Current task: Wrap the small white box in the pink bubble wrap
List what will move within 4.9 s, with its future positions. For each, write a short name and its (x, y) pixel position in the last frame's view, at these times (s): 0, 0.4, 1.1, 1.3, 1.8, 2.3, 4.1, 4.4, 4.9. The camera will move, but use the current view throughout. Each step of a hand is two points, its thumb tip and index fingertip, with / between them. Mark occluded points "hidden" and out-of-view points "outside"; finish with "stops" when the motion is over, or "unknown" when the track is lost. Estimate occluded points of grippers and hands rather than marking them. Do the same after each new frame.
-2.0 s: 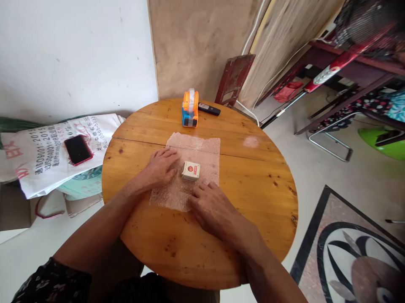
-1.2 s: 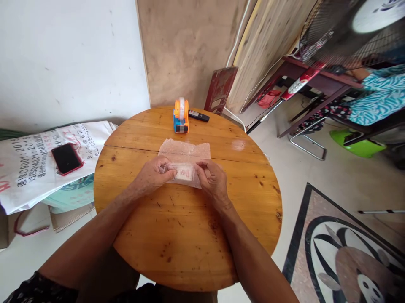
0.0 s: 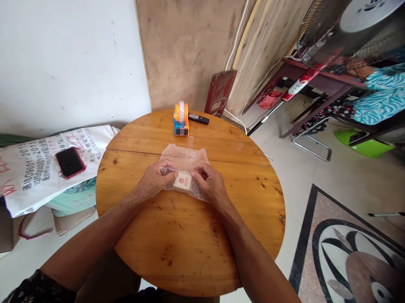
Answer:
pink bubble wrap sheet: (184, 171) (184, 166) (180, 165) (178, 165) (184, 167) (192, 169) (193, 169) (195, 171) (195, 172)
left hand: (178, 174)/(176, 171) (179, 173)/(176, 170) (163, 173)/(159, 166) (163, 174)/(158, 167) (170, 174)/(164, 166) (180, 174)/(175, 171) unknown
right hand: (194, 173)/(193, 171) (184, 184)/(180, 178) (180, 186)/(172, 177) (179, 185)/(175, 180) (178, 185)/(175, 181) (179, 185)/(177, 161) (181, 191)/(181, 160) (197, 179)/(193, 161) (210, 171)/(207, 168)

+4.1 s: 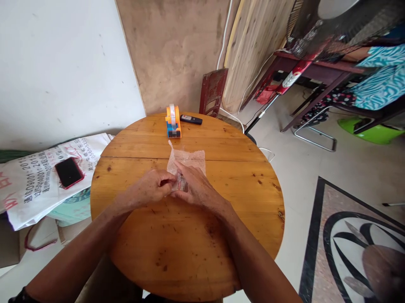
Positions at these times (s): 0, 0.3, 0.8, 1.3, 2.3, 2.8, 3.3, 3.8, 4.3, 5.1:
pink bubble wrap sheet: (186, 171) (187, 172) (187, 173) (187, 173) (180, 170) (178, 169) (179, 170) (181, 171) (183, 174) (183, 175)
right hand: (174, 193)/(172, 163) (188, 180)/(184, 162) (202, 171)/(200, 168) (195, 182)/(204, 170) (182, 177)/(190, 159) (186, 187)/(185, 162) (190, 180)/(185, 160) (194, 160)/(186, 162) (188, 161)/(187, 157) (189, 157)/(194, 159)

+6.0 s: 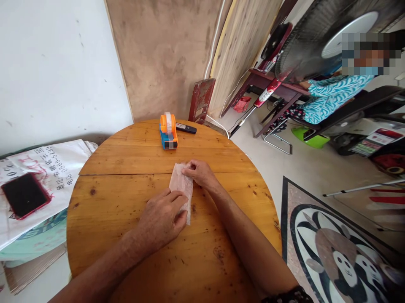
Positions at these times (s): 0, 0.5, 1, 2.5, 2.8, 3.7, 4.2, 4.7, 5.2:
small white box with red logo: (180, 208) (180, 207) (177, 200) (176, 209) (181, 209) (183, 210) (180, 210) (179, 211) (182, 218)
pink bubble wrap sheet: (182, 190) (182, 188) (180, 191) (176, 208) (181, 207) (183, 206) (179, 207) (179, 209) (182, 216)
left hand: (182, 208)/(188, 205) (180, 206)/(185, 199) (176, 199)/(174, 195) (176, 210)/(180, 191) (180, 211)/(182, 200) (187, 211)/(190, 198) (183, 206)/(188, 193) (182, 205)/(184, 191) (186, 214)/(188, 201)
right hand: (183, 170)/(189, 171) (186, 172)/(195, 174) (184, 186)/(192, 185) (186, 215)/(182, 218) (188, 207)/(191, 205) (185, 203)/(187, 182) (184, 207)/(189, 182) (190, 206)/(194, 184) (194, 206)/(189, 196)

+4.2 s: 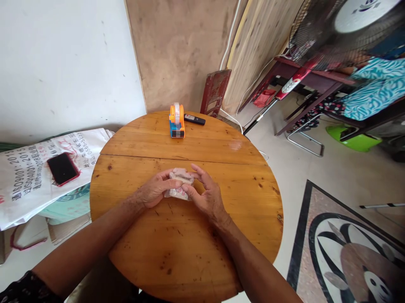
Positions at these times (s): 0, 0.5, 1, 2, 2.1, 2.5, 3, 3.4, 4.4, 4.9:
left hand: (182, 182)/(189, 174) (182, 182)/(186, 173) (184, 189)/(189, 181) (187, 189)/(188, 184) (185, 187)/(187, 180) (182, 176)/(184, 175) (178, 170)/(182, 172) (175, 166)/(177, 168) (176, 176)/(175, 165) (179, 180)/(178, 165)
right hand: (184, 185)/(191, 164) (189, 184)/(194, 164) (193, 184)/(189, 176) (192, 181)/(187, 183) (192, 181)/(186, 182) (189, 185)/(181, 181) (185, 191)/(174, 182) (186, 188)/(180, 176) (186, 193)/(188, 163) (186, 193)/(187, 167)

